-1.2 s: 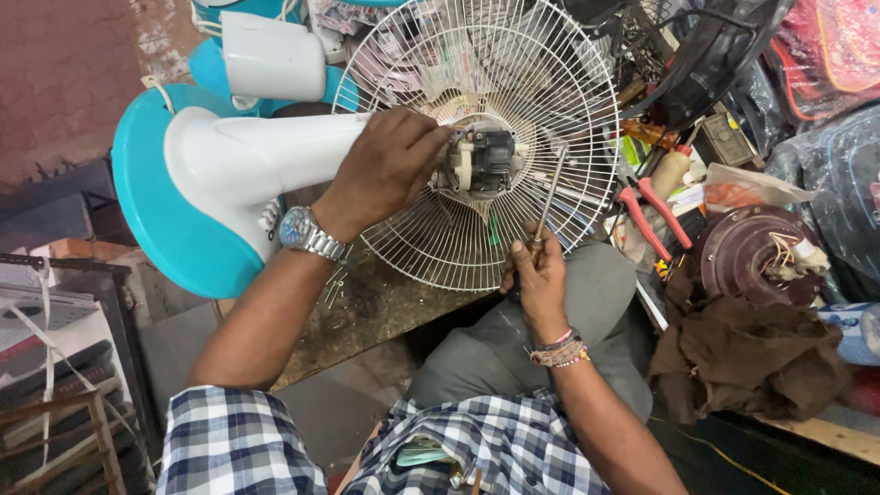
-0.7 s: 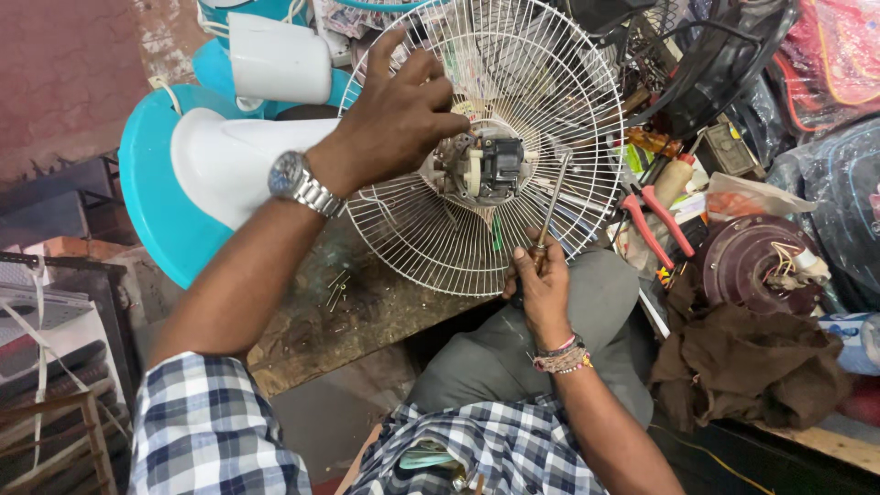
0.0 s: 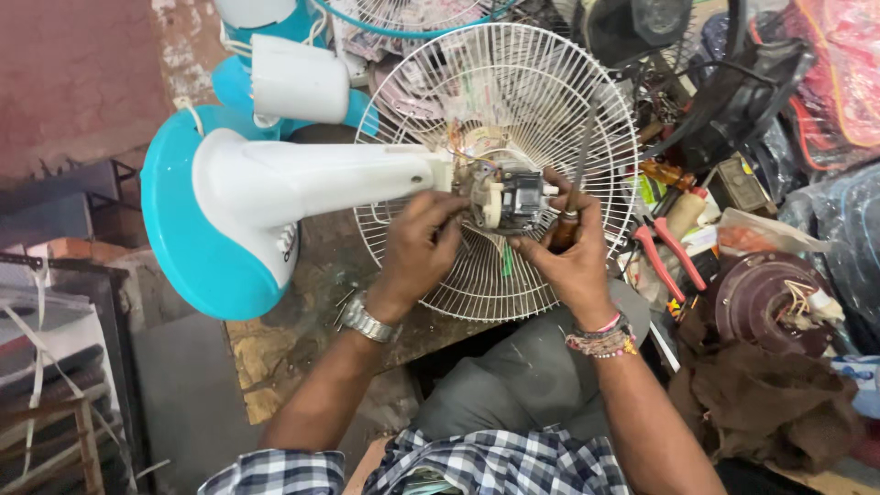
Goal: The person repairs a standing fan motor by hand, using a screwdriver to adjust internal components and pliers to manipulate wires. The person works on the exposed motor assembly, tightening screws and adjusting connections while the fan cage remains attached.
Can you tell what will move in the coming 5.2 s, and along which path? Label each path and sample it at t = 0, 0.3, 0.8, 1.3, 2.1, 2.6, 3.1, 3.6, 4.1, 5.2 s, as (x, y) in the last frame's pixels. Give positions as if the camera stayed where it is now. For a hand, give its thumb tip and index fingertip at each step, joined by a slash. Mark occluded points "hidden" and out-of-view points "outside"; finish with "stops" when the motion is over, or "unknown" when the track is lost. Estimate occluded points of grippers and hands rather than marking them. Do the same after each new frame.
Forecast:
white and turquoise fan with wire cage: (413, 173) (412, 174) (414, 175) (411, 175) (409, 163) (404, 154) (408, 190) (435, 190) (439, 197) (436, 205)
long screwdriver with dark handle: (572, 199) (566, 202) (560, 205) (569, 202) (651, 222) (651, 220) (682, 304) (671, 304) (586, 333) (578, 323)
left hand: (462, 219)/(465, 194) (475, 232)/(474, 158) (487, 236)/(490, 167) (496, 238)/(491, 172) (403, 198)/(407, 131) (395, 183)/(404, 121) (394, 213)/(411, 154) (438, 225)/(469, 147) (520, 278)/(540, 200) (508, 264)/(554, 192)
right hand: (516, 240)/(559, 203) (517, 247)/(559, 210) (520, 246)/(569, 177) (530, 245)/(571, 161) (615, 232)/(629, 233) (614, 223)/(630, 225) (640, 305)/(651, 312) (642, 302)/(666, 302) (591, 345)/(588, 300) (585, 342)/(590, 318)

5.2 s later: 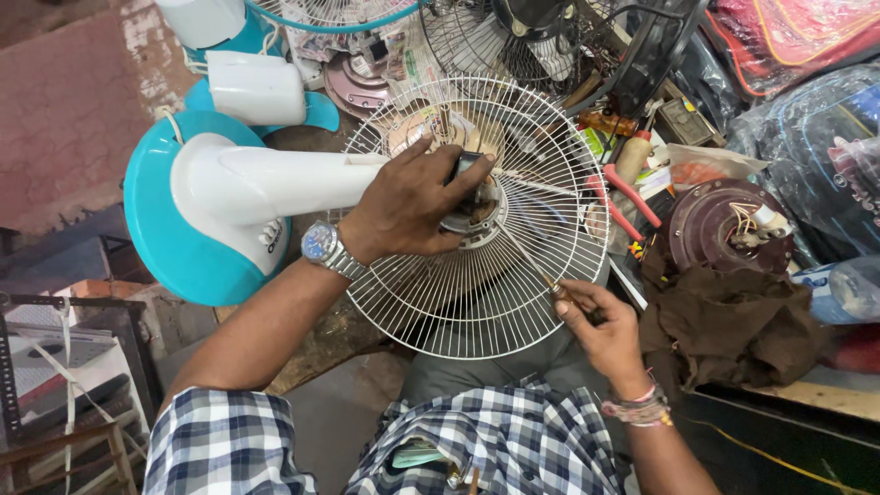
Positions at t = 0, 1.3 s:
right hand: (561, 303)/(564, 280) (582, 300)/(556, 312)

